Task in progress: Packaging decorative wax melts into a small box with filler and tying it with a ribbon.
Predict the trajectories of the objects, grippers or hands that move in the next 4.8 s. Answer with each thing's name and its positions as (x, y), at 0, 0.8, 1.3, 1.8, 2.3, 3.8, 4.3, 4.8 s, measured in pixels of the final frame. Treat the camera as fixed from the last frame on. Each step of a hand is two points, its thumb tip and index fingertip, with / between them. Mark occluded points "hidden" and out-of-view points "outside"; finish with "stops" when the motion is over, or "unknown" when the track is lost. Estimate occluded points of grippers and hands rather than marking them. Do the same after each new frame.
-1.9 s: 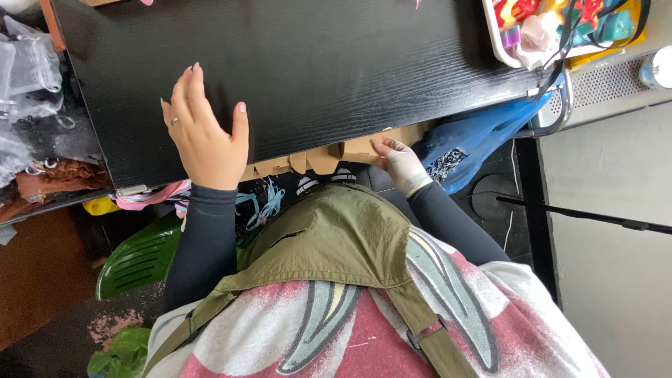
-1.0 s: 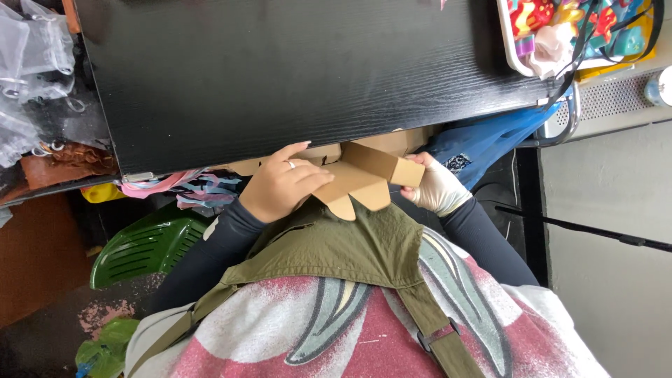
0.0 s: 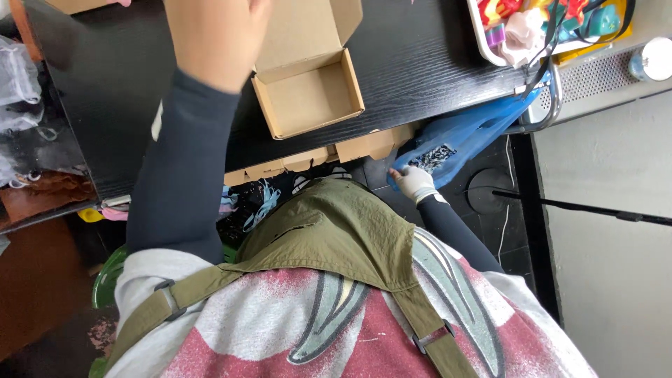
clump of blue, black and white shredded paper: hidden hidden hidden (429, 146) (409, 147) (434, 146) (566, 143) (476, 153)
blue plastic bag of shredded paper: (454, 144) (454, 147) (455, 149) (456, 148) (470, 139) (480, 132) (457, 142) (443, 148)
left hand: outside (402, 163)/(395, 149) (401, 155)/(397, 136) (403, 160)/(398, 133) (401, 165)/(399, 142) (418, 174)/(419, 146) (410, 159)/(397, 168) (405, 161)/(409, 137)
right hand: (388, 171)/(401, 174) (387, 181)/(385, 170) (456, 144)/(481, 137) (423, 152)/(444, 145) (409, 157)/(404, 153) (440, 132)/(449, 120) (603, 122)/(594, 116) (514, 124)/(490, 145)

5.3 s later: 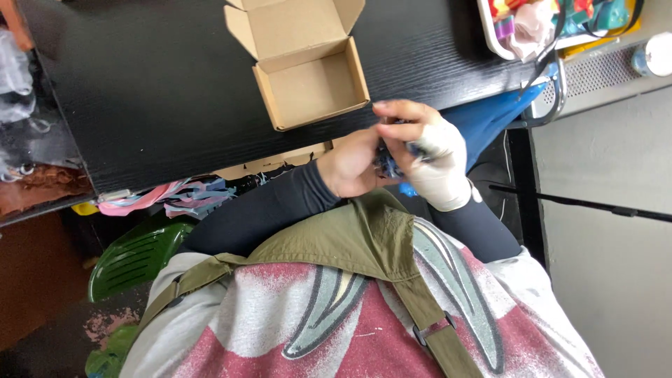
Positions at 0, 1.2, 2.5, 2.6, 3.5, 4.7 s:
clump of blue, black and white shredded paper: (393, 155) (248, 100) (273, 115) (278, 114) (296, 116) (294, 121)
left hand: (386, 116)/(414, 139) (269, 125)/(251, 110) (286, 170)/(273, 125) (299, 165)/(279, 125) (303, 161)/(283, 133) (319, 170)/(309, 141)
right hand: (392, 143)/(392, 138) (323, 133)/(327, 107) (318, 173)/(321, 116) (313, 176)/(316, 124) (328, 177)/(338, 126) (321, 140)/(325, 89)

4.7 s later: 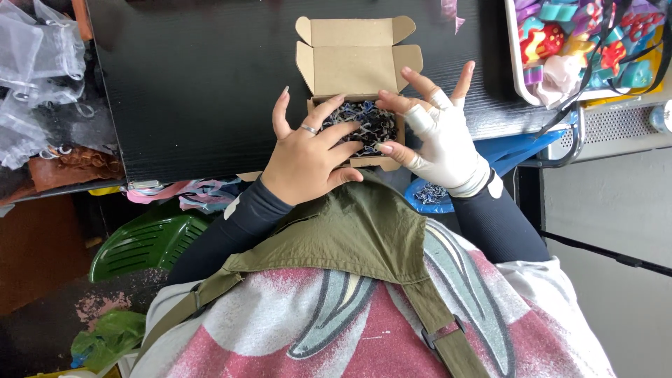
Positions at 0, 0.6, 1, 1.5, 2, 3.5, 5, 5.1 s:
crumpled white tissue: (560, 79) (560, 79) (560, 79) (552, 82) (604, 62) outside hidden hidden
black ribbon: (606, 42) (606, 42) (606, 42) (606, 42) hidden (637, 69) hidden (587, 108)
left hand: (366, 175)/(356, 146) (349, 169)/(327, 141) (335, 156)/(319, 97) (338, 144)/(317, 93) (328, 144)/(304, 92) (323, 131)/(301, 84) stops
right hand: (376, 146)/(384, 99) (370, 177)/(388, 130) (536, 88)/(539, 99) (540, 105)/(566, 92) (648, 47)/(657, 32) (655, 86)/outside (606, 45)/(608, 41) (644, 41)/(645, 42)

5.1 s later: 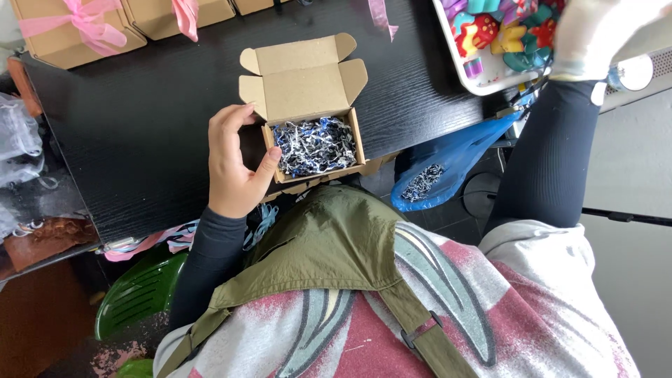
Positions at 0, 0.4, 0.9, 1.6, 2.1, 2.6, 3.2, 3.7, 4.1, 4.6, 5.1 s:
crumpled white tissue: hidden hidden hidden (418, 98) (384, 121) (351, 163) (371, 149) (373, 158) (381, 154) (365, 146) (365, 162)
black ribbon: (544, 71) (549, 68) (566, 20) stops
red, teal and purple star wax melt: hidden hidden (510, 22) (356, 132) (342, 169) (339, 191) (341, 184) (339, 160) (345, 168) (337, 161) (325, 156)
left hand: (279, 145)/(248, 107) (277, 145)/(246, 107) (276, 140)/(245, 104) (336, 182)/(333, 107) (339, 198)/(339, 113) (337, 219)/(319, 108) (338, 218)/(339, 148) (335, 203)/(323, 121) (342, 197)/(329, 132) (341, 201)/(330, 130) (339, 193)/(316, 137)
right hand: outside (589, 9)/outside (523, 26)/(533, 6) (338, 167)/(372, 105) (385, 141)/(401, 78) (361, 200)/(333, 161) (365, 177)/(374, 153) (351, 186)/(363, 153) (374, 180)/(379, 154) (355, 164)/(359, 141) (357, 176)/(384, 183)

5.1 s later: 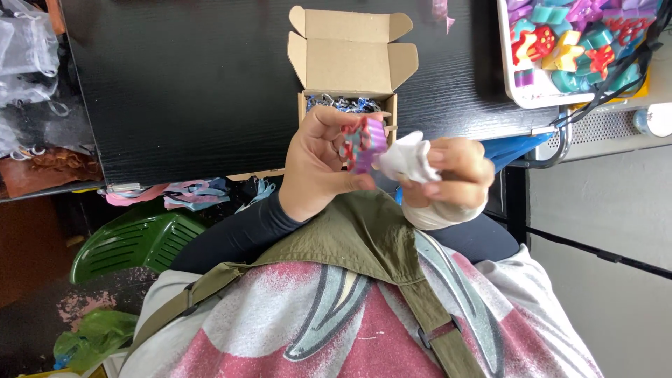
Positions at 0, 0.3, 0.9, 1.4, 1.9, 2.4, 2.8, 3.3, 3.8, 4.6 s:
crumpled white tissue: (406, 159) (373, 168) (376, 172) (377, 161) (419, 166) (400, 136) (400, 149) (442, 171) hidden hidden
red, teal and purple star wax melt: (362, 145) (355, 145) (361, 144) (356, 145) (349, 137) (370, 131) (374, 136) (351, 149) (257, 117) (242, 106)
left hand: (369, 185)/(356, 124) (367, 189)/(349, 128) (350, 185)/(367, 116) (327, 168)/(373, 122) (358, 182)/(357, 97) (362, 160)/(365, 109) (377, 170)/(368, 110) (357, 167)/(348, 123) (260, 132)/(239, 102) (256, 120)/(188, 78)
right hand: (394, 171)/(423, 183) (375, 178)/(392, 184) (367, 184)/(388, 188) (360, 163)/(380, 173) (402, 160)/(430, 145) (370, 151)/(406, 117) (374, 139)/(397, 125) (429, 155)/(425, 154) (566, 14)/(575, 14) (564, 29)/(578, 34)

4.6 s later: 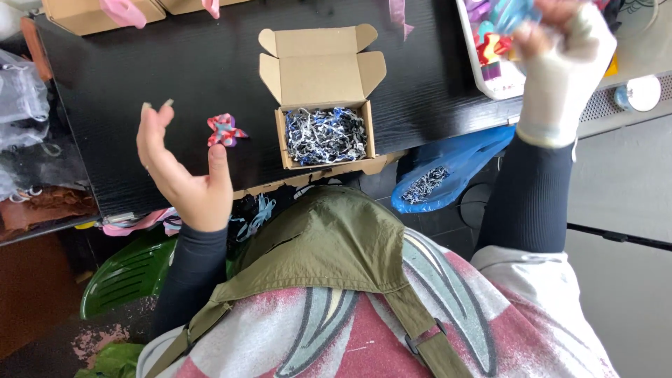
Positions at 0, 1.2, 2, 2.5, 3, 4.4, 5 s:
crumpled white tissue: hidden (346, 177) (317, 157) (368, 219) (504, 72) (562, 54) hidden
light blue heart wax melt: (514, 15) (286, 205) (323, 208) (342, 214) (240, 188) (194, 164) (194, 164)
sheer white organza pouch: hidden hidden hidden hidden hidden (35, 105) outside
left hand: (231, 144)/(160, 113) (326, 206)/(321, 137) (352, 216)/(341, 174) (366, 239)/(367, 189) (279, 184)/(244, 162) (111, 131)/(81, 112) (24, 84)/(2, 74)
right hand: (516, 27)/(531, 30) (340, 211)/(340, 179) (372, 189)/(333, 161) (384, 209)/(357, 211) (482, 87)/(506, 72) (456, 71)/(456, 75) (487, 62)/(482, 64)

